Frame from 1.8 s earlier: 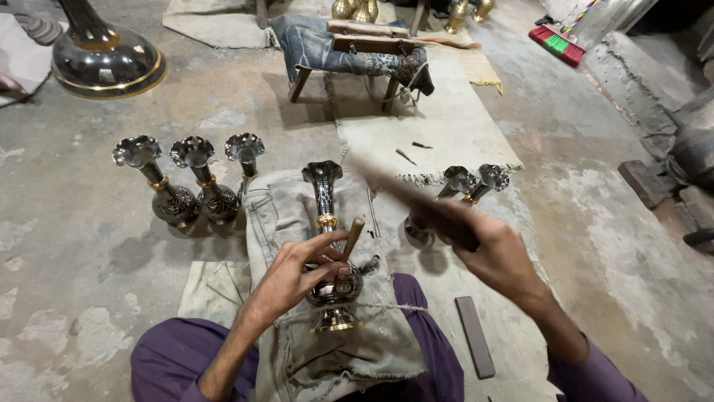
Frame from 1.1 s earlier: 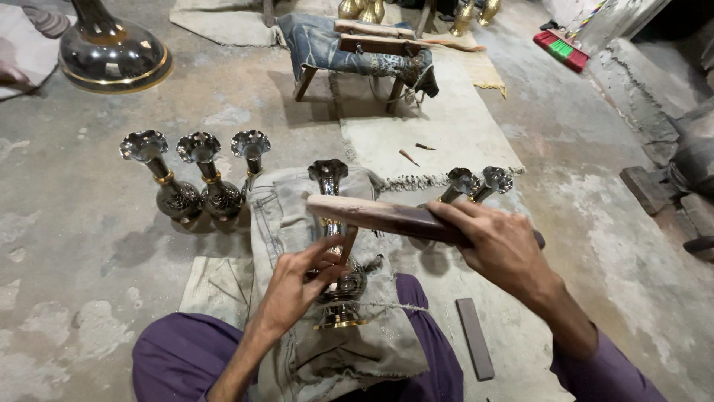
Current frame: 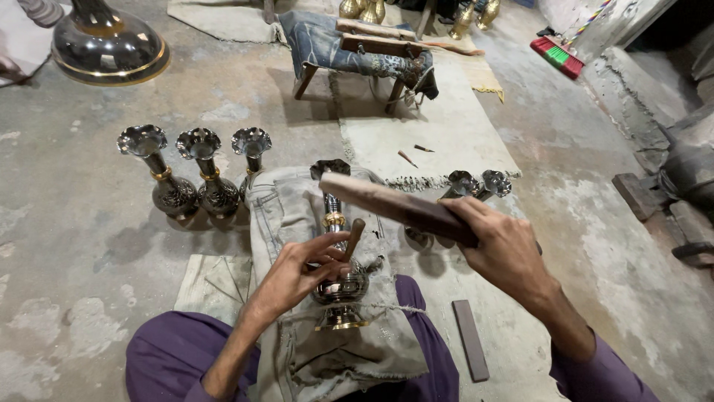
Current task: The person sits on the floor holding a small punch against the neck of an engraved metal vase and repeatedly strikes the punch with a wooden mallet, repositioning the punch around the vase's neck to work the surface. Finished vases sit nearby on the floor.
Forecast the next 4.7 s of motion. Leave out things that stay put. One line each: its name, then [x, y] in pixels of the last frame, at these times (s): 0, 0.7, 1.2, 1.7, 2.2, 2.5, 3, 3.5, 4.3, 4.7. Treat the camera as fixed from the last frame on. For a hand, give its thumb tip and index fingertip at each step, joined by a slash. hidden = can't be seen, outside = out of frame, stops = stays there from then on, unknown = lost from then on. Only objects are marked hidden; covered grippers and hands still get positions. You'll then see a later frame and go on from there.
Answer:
long wooden mallet stick: [422, 214] [406, 172] [396, 180] [409, 200] [428, 214] [420, 204] [416, 209] [420, 216] [410, 197] [409, 207]
small engraving punch: [351, 242] [344, 242] [336, 250] [335, 236] [342, 248] [338, 242] [334, 251] [333, 252] [335, 245] [330, 245]
left hand: [343, 266]/[349, 236] [338, 268]/[340, 234] [336, 273]/[334, 242] [333, 264]/[332, 229] [337, 267]/[342, 233] [336, 267]/[337, 237] [336, 272]/[337, 245] [337, 271]/[337, 245] [335, 271]/[333, 237] [332, 269]/[329, 240]
right hand: [454, 238]/[443, 206] [434, 229]/[427, 191] [436, 227]/[427, 195] [452, 230]/[432, 188] [450, 225]/[424, 194] [442, 216]/[425, 185] [437, 220]/[412, 189] [449, 228]/[420, 197] [441, 215]/[419, 180] [430, 222]/[395, 189]

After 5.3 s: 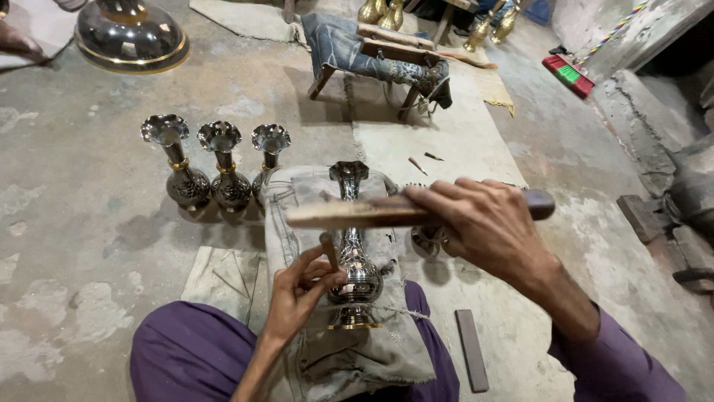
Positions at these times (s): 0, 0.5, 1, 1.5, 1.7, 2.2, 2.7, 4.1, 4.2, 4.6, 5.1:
long wooden mallet stick: [418, 211] [428, 200] [393, 234] [385, 283] [390, 279] [399, 314] [416, 302] [475, 194] [472, 196] [472, 197] [466, 195]
small engraving punch: [331, 254] [326, 255] [296, 237] [330, 191] [331, 188] [328, 198] [323, 209] hidden hidden hidden [161, 251]
engraved dark metal vase: [351, 245] [351, 245] [351, 245] [347, 243] [348, 243] [353, 227] [338, 231] [199, 205] [199, 203] [186, 204] [182, 208]
engraved dark metal vase: [431, 233] [431, 233] [431, 233] [431, 233] [431, 233] [431, 233] [431, 233] [448, 218] stops
thin grey rope: [377, 308] [377, 308] [377, 308] [336, 296] [340, 300] [335, 345] [349, 330] stops
left hand: [333, 274]/[333, 246] [329, 274]/[324, 247] [311, 242]/[300, 229] [357, 184]/[352, 201] [366, 184]/[349, 200] [367, 191]/[340, 162] [347, 197]/[342, 169] [216, 175]/[186, 154] [217, 178]/[195, 165] [207, 172]/[190, 162] [173, 220]/[163, 216]
right hand: [435, 220]/[412, 195] [457, 232]/[433, 189] [435, 265]/[426, 238] [387, 322]/[366, 277] [384, 316]/[367, 274] [399, 362]/[383, 328] [407, 344]/[395, 304] [449, 203]/[471, 172] [445, 207]/[467, 176] [449, 210]/[467, 181] [460, 218]/[463, 171]

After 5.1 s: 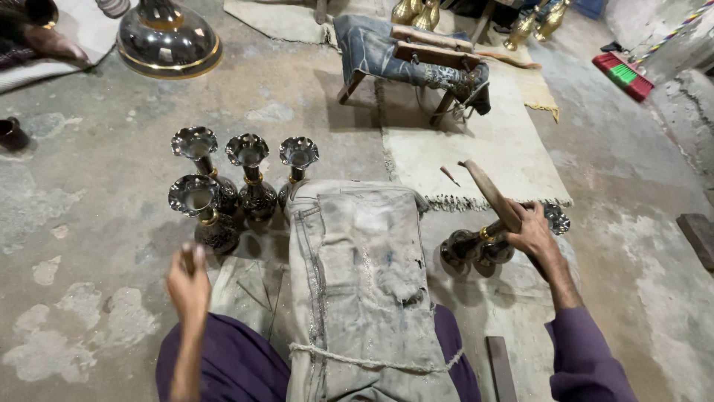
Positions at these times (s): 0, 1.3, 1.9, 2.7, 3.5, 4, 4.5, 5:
long wooden mallet stick: [502, 210] [461, 313] [432, 320] [429, 355] [457, 318] [522, 362] [445, 303] [414, 392]
small engraving punch: [189, 259] hidden hidden [352, 382] [263, 314] [277, 262] [334, 220] [299, 221]
engraved dark metal vase: [483, 236] [410, 266] [370, 289] [374, 277] [363, 307] [363, 307] [363, 307] [356, 301]
thin grey rope: [375, 364] [375, 364] [375, 364] outside [365, 334] [381, 350] stops
left hand: [201, 229]/[191, 224] outside outside/[365, 394] [360, 360]/[364, 339] [284, 308]/[287, 292] [283, 258]/[275, 242] [343, 241]/[325, 202] [315, 245]/[288, 202]
right hand: [494, 234]/[500, 184] [421, 338]/[462, 307] [422, 356]/[421, 305] outside/[407, 371] [442, 335]/[439, 303] [461, 365]/[490, 351] [414, 350]/[423, 339] outside

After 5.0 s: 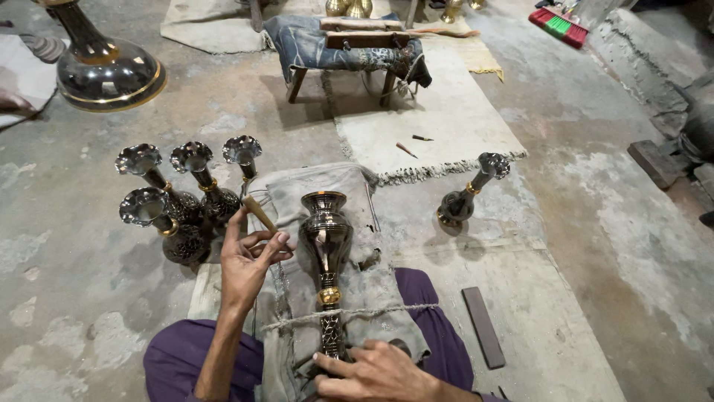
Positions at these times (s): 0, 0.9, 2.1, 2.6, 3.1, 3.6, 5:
long wooden mallet stick: [399, 353] [445, 279] [430, 164] [407, 158] [379, 151] [385, 172] [403, 177]
small engraving punch: [262, 217] [318, 197] [342, 196] [339, 194] [321, 197] [316, 200] [328, 197]
left hand: [280, 236]/[248, 202] [325, 214]/[317, 185] [339, 220]/[341, 188] [339, 215]/[337, 186] [333, 216]/[317, 192] [330, 218]/[313, 195] [333, 215]/[329, 193]
right hand: [334, 392]/[326, 383] [392, 316]/[405, 308] [453, 210]/[450, 161] [447, 200]/[425, 148] [424, 178]/[392, 136] [403, 172]/[366, 141] [440, 207]/[416, 164]

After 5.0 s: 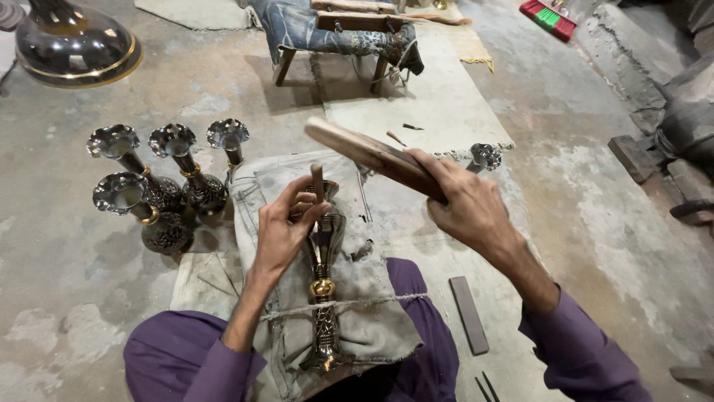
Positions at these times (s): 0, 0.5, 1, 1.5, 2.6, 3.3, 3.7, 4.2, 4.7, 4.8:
long wooden mallet stick: [396, 166] [404, 148] [404, 164] [411, 185] [426, 167] [429, 230] [430, 157] [388, 145] [347, 124] [367, 145]
small engraving punch: [318, 185] [323, 184] [328, 183] [344, 185] [344, 195] [323, 182] [334, 191] [318, 183] [306, 186] [300, 188]
left hand: [323, 204]/[319, 181] [327, 208]/[320, 177] [328, 206]/[325, 175] [332, 210]/[338, 178] [336, 216]/[340, 184] [323, 205]/[324, 173] [325, 210]/[335, 181] [320, 204]/[319, 174] [316, 204]/[302, 178] [314, 205]/[298, 181]
right hand: [432, 197]/[410, 153] [432, 195]/[420, 149] [431, 190]/[408, 140] [434, 209]/[413, 163] [430, 209]/[434, 166] [382, 263]/[390, 236] [429, 212]/[443, 169] [442, 184]/[413, 137] [404, 154]/[364, 113] [400, 148]/[356, 126]

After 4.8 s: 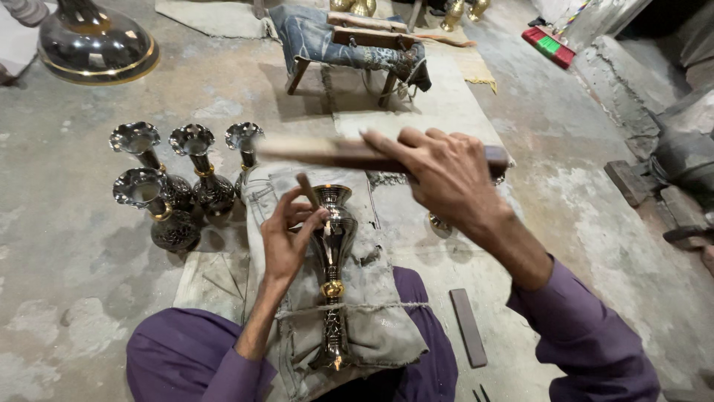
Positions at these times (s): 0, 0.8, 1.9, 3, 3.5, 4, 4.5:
long wooden mallet stick: [379, 155] [420, 208] [426, 209] [398, 160] [395, 175] [408, 186] [424, 204]
small engraving punch: [309, 193] [335, 192] [352, 199] [316, 203] [310, 206] [335, 198] [340, 205]
left hand: [322, 211]/[308, 187] [332, 213]/[334, 182] [340, 221]/[351, 192] [326, 216]/[317, 193] [324, 220]/[309, 199] [336, 219]/[335, 189] [337, 223]/[339, 193]
right hand: [411, 159]/[370, 136] [432, 227]/[420, 191] [444, 236]/[436, 190] [428, 184]/[395, 140] [409, 172]/[370, 143] [435, 214]/[420, 174] [434, 221]/[427, 182]

